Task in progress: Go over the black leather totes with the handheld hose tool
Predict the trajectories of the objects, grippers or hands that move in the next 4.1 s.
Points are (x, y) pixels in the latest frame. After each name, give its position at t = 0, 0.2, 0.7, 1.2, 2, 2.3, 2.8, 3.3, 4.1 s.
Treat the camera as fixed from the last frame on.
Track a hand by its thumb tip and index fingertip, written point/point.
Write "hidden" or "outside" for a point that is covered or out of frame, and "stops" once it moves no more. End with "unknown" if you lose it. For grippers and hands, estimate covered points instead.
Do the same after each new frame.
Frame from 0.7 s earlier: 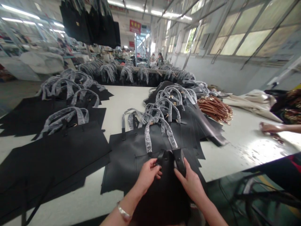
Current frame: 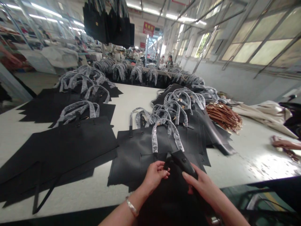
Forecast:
black handheld hose tool: (184, 165) (184, 175) (189, 169) (184, 176) (197, 171) (205, 175) (201, 174) (208, 178) (188, 172)
black leather tote panel with wrapped handle: (167, 191) (167, 191) (167, 191) (167, 191) (167, 191) (169, 190) (159, 180) (150, 185) (141, 191)
left hand: (170, 173)/(169, 166) (171, 172)/(169, 167) (166, 167)/(171, 169) (175, 176)/(175, 170) (157, 171)/(155, 158) (145, 165)/(139, 161) (145, 144)/(144, 144) unknown
right hand: (183, 174)/(182, 165) (184, 185)/(180, 173) (189, 179)/(189, 167) (187, 195)/(184, 177) (192, 176)/(193, 171) (200, 177)/(204, 185) (196, 181)/(197, 170) (205, 186)/(205, 178) (180, 166)/(183, 171)

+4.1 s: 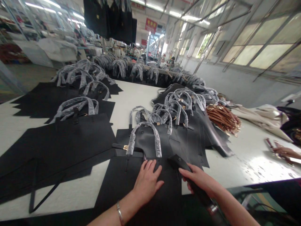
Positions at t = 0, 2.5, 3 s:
black handheld hose tool: (187, 173) (204, 177) (168, 176)
black leather tote panel with wrapped handle: (140, 191) (152, 184) (152, 184)
left hand: (162, 182)/(162, 167) (156, 182)/(162, 177) (150, 189)/(154, 184)
right hand: (179, 167)/(182, 171) (202, 178)/(199, 166) (165, 180)/(160, 171)

